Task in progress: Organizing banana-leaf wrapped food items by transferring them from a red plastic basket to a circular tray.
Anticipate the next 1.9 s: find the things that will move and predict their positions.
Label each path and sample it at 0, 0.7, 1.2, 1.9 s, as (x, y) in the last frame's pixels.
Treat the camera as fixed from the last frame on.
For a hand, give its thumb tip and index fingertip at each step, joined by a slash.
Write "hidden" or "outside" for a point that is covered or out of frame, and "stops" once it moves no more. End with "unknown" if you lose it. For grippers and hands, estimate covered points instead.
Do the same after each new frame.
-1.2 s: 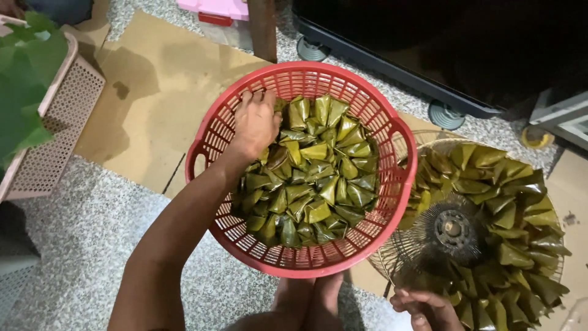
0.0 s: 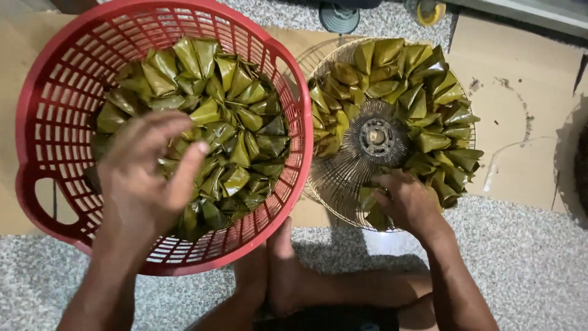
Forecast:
banana-leaf wrapped pyramid parcel: hidden hidden (379, 203) (321, 218)
left hand: (194, 143)/(185, 129) (262, 197)/(261, 178) (310, 232)/(317, 192) (299, 245)/(306, 239)
right hand: (375, 194)/(379, 180) (363, 216)/(374, 207) (389, 194)/(385, 169) (326, 200)/(310, 189)

